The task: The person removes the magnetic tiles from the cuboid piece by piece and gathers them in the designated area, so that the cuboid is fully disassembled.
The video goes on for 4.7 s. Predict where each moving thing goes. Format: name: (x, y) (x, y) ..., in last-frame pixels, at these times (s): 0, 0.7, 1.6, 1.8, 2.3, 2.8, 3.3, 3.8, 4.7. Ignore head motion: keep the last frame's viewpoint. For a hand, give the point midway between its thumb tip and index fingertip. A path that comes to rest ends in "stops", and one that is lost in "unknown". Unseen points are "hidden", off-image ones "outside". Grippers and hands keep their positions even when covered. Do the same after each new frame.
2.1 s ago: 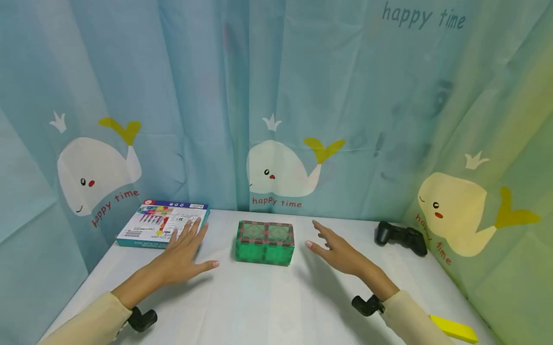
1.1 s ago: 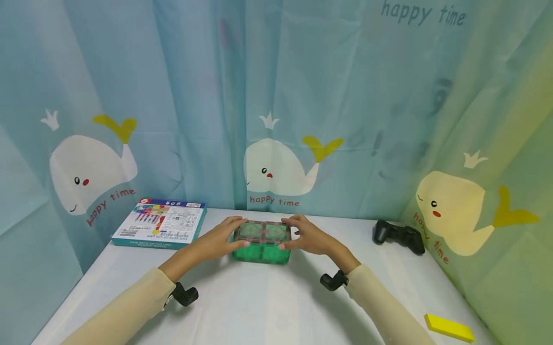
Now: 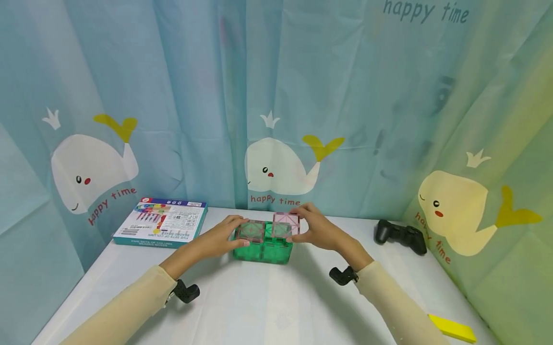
pink square magnetic tile: (286, 225) (348, 236) (362, 245) stops
green square magnetic tile: (290, 243) (290, 243) (290, 243) (290, 243) (290, 243) (289, 243) (294, 246) (304, 242) (337, 240)
right hand: (299, 226) (362, 238) (377, 249) (377, 249) (330, 231) (298, 229) (307, 235) (320, 233) (354, 235)

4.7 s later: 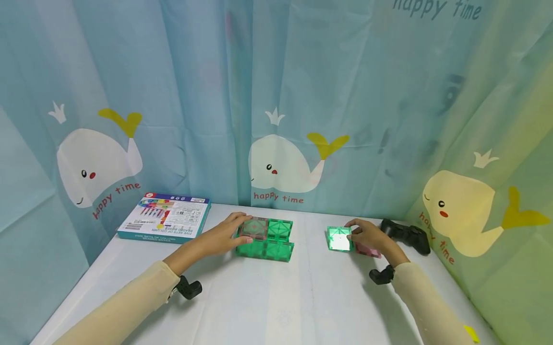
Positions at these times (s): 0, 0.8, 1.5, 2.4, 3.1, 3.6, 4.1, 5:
green square magnetic tile: (278, 250) (278, 250) (278, 250) (278, 250) (301, 228) (314, 230) (311, 235) (310, 237)
right hand: (357, 234) (355, 237) (320, 225) (293, 249) (317, 224) (328, 222) (325, 225) (322, 229)

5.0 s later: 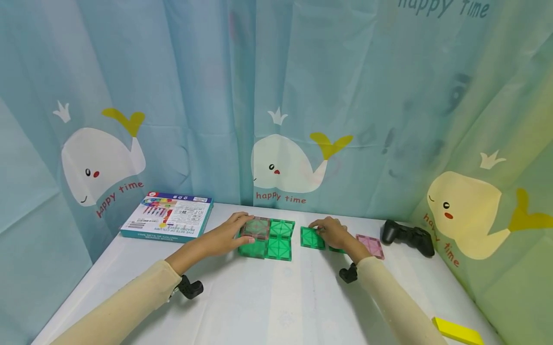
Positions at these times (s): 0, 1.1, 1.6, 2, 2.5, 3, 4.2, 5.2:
green square magnetic tile: (282, 228) (281, 229) (281, 229) (291, 219) (313, 242) (318, 267) stops
right hand: (324, 230) (294, 225) (295, 229) (305, 218) (328, 234) (332, 254) (327, 256) (290, 246)

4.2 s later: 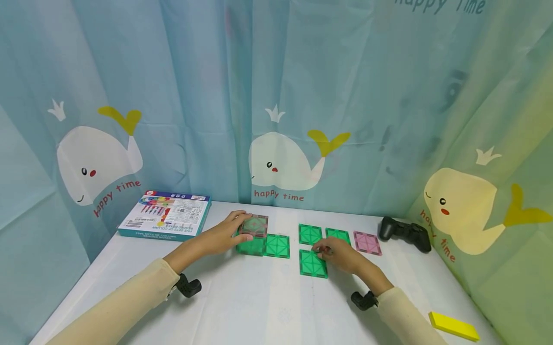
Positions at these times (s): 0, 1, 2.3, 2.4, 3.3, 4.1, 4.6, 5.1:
green square magnetic tile: (277, 246) (278, 246) (331, 250) (338, 253) (346, 267) stops
right hand: (325, 253) (288, 244) (341, 251) (350, 255) (357, 273) (285, 221) (273, 219) (273, 219)

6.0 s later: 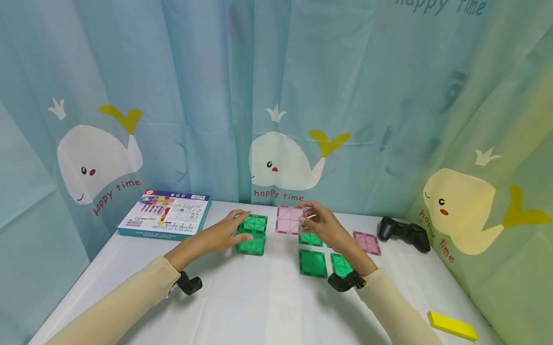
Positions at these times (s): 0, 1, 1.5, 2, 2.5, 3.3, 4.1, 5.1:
pink square magnetic tile: (289, 220) (385, 272) (381, 276) stops
green square magnetic tile: (251, 244) (251, 244) (251, 244) (251, 244) (251, 244) (250, 246) (301, 246) (315, 296)
right hand: (309, 213) (402, 266) (396, 269) (372, 249) (276, 242) (263, 245) (317, 242) (327, 288)

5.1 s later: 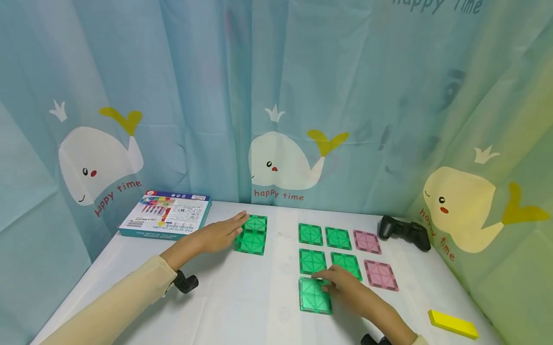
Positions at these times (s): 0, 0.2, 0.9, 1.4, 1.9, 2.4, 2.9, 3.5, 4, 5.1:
green square magnetic tile: (255, 224) (255, 224) (255, 224) (255, 224) (256, 224) (269, 218) (297, 214) (336, 253) (358, 300) (353, 304)
right hand: (327, 286) (327, 285) (279, 226) (268, 220) (269, 222) (280, 215) (312, 210) (352, 248) (371, 285) (310, 258)

